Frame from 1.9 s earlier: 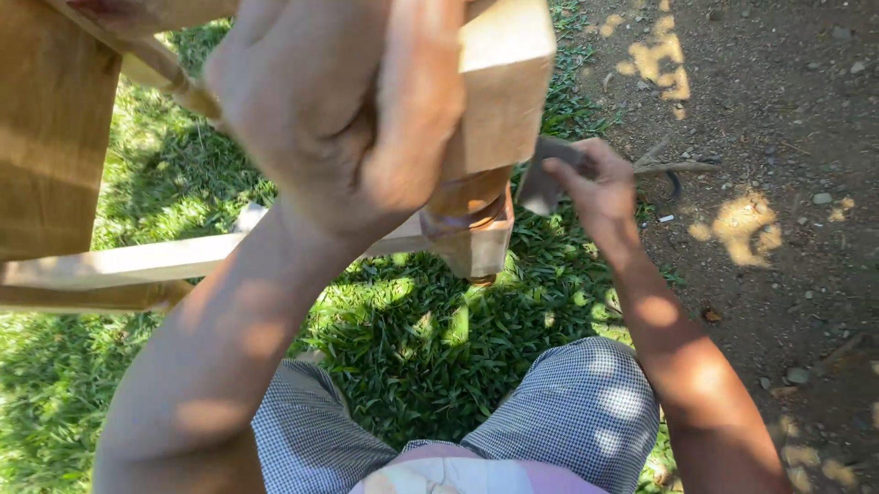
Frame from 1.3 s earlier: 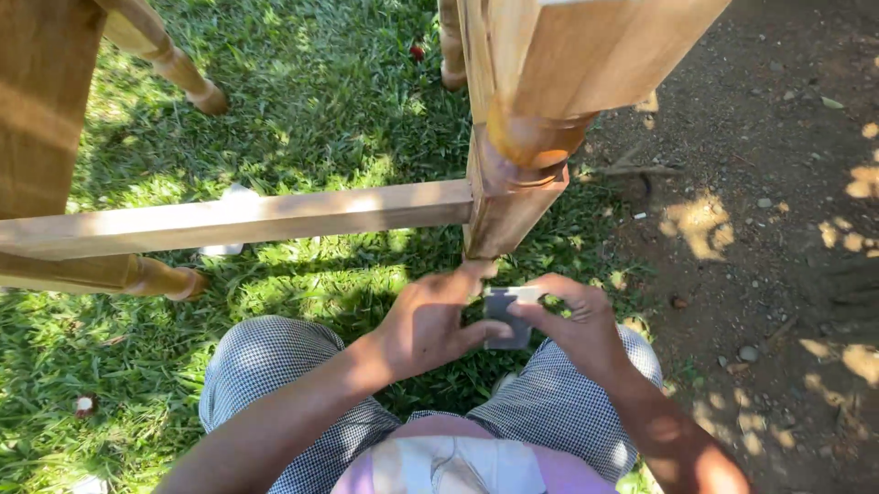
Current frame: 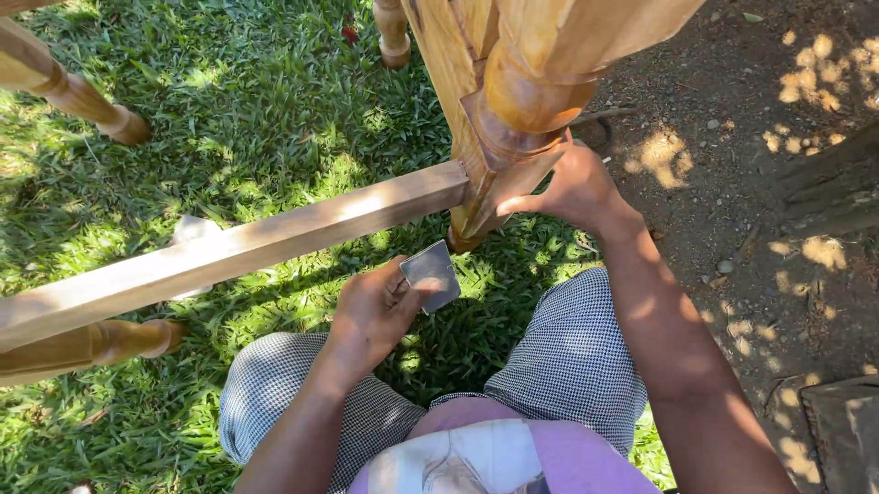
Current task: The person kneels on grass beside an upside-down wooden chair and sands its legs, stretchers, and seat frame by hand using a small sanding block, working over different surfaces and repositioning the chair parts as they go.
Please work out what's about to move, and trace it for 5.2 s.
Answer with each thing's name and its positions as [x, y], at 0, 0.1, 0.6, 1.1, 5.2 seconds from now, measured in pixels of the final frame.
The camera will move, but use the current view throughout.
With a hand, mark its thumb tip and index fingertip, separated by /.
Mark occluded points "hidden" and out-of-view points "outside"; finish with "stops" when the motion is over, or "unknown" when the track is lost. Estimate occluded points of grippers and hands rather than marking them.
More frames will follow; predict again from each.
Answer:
small gray sandpaper piece: [431, 277] [432, 278] [433, 277] [416, 244] outside
left hand: [424, 293]/[415, 268] [423, 295]/[420, 279] [434, 285]/[423, 280] [417, 255]/[407, 250] [23, 355]/outside
right hand: [504, 211]/[510, 156] [496, 219]/[500, 155] [501, 199]/[511, 137] [494, 211]/[496, 157] unknown

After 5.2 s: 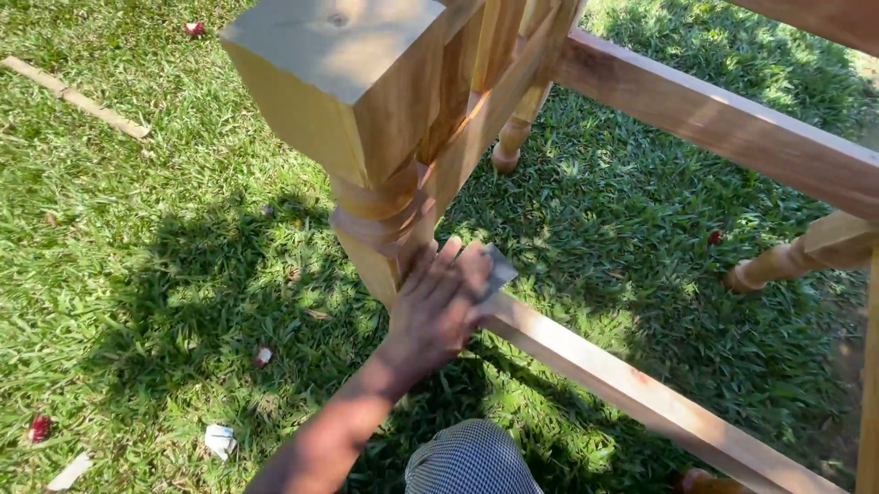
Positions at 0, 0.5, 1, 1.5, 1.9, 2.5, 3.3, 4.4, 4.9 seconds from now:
small gray sandpaper piece: [489, 272] [495, 265] [588, 313] [574, 322] [514, 89] [460, 77] hidden [446, 142] [446, 138]
left hand: [492, 317]/[491, 266] [507, 313]/[505, 269] [573, 339]/[573, 305] [566, 359]/[581, 310] [500, 149]/[511, 103] [498, 187]/[491, 89] [462, 200]/[452, 163] [495, 213]/[470, 126] [489, 213]/[468, 124]

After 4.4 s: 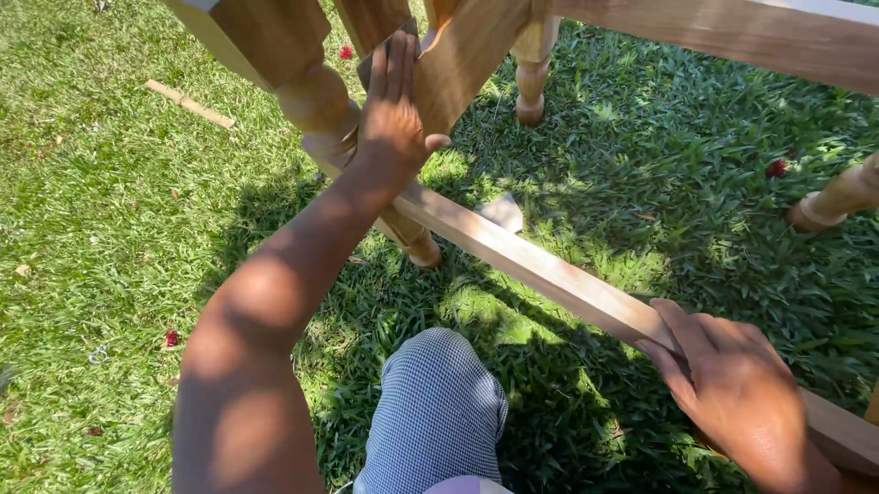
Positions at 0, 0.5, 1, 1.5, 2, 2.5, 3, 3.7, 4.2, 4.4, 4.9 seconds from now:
small gray sandpaper piece: [387, 58] [385, 52] [386, 23] outside outside outside [397, 10] [405, 36] outside outside outside
left hand: [447, 127]/[408, 40] [438, 127]/[402, 37] [435, 115]/[402, 20] [427, 89]/outside [405, 62]/outside [403, 39]/outside [402, 43]/[394, 7] [408, 69]/[413, 39] outside outside [477, 23]/outside

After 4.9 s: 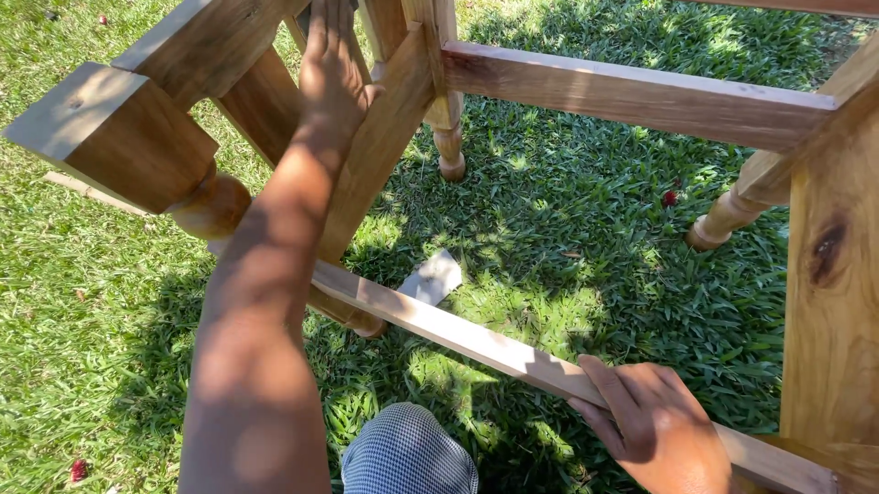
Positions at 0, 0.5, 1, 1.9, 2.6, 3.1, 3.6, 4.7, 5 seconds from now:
small gray sandpaper piece: [327, 14] [324, 17] [327, 26] [319, 42] [355, 77] [359, 75] [362, 67] [358, 76] [355, 43]
left hand: [386, 97]/[356, 17] [397, 94]/[353, 22] [402, 105]/[351, 32] [395, 110]/[342, 41] [405, 144]/[361, 86] [406, 145]/[370, 84] [406, 136]/[374, 72] [395, 142]/[358, 97] [396, 120]/[363, 63]

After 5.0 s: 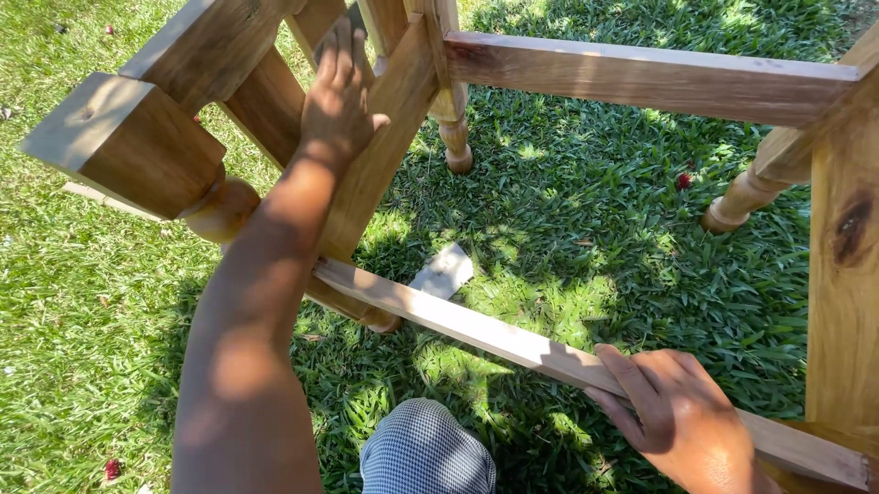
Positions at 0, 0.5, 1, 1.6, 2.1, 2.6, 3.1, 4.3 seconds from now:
small gray sandpaper piece: [341, 34] [344, 45] [362, 22] [399, 112] [432, 270] [510, 351] [454, 312] [356, 288]
left hand: [388, 112]/[350, 54] [366, 83]/[351, 67] [368, 49]/[358, 17] [384, 123]/[394, 78] [446, 281]/[429, 237] [498, 367]/[526, 335] [475, 366]/[489, 318] [408, 343]/[388, 281]

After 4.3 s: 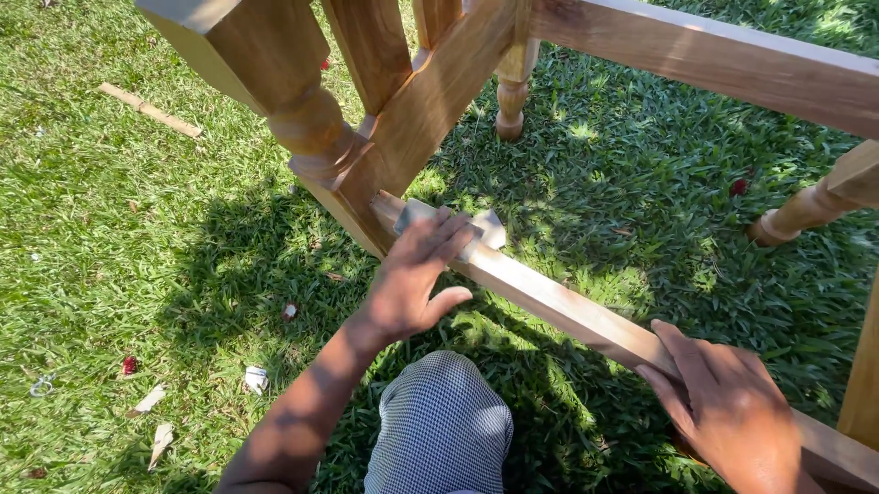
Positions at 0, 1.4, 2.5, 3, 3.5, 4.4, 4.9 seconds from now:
small gray sandpaper piece: [429, 225] [793, 386] [797, 374] [710, 333] [531, 268] [344, 238] [335, 233]
left hand: [467, 287]/[462, 223] [772, 418]/[847, 394] [774, 403]/[840, 378] [684, 357]/[724, 328] [518, 290]/[538, 257] [365, 242]/[330, 224] [383, 250]/[323, 222]
right hand: [652, 369]/[667, 325] [625, 469]/[622, 408] [642, 464]/[641, 404] [631, 465]/[622, 405] [595, 459]/[581, 404] [510, 294]/[513, 231] [537, 286]/[540, 231]

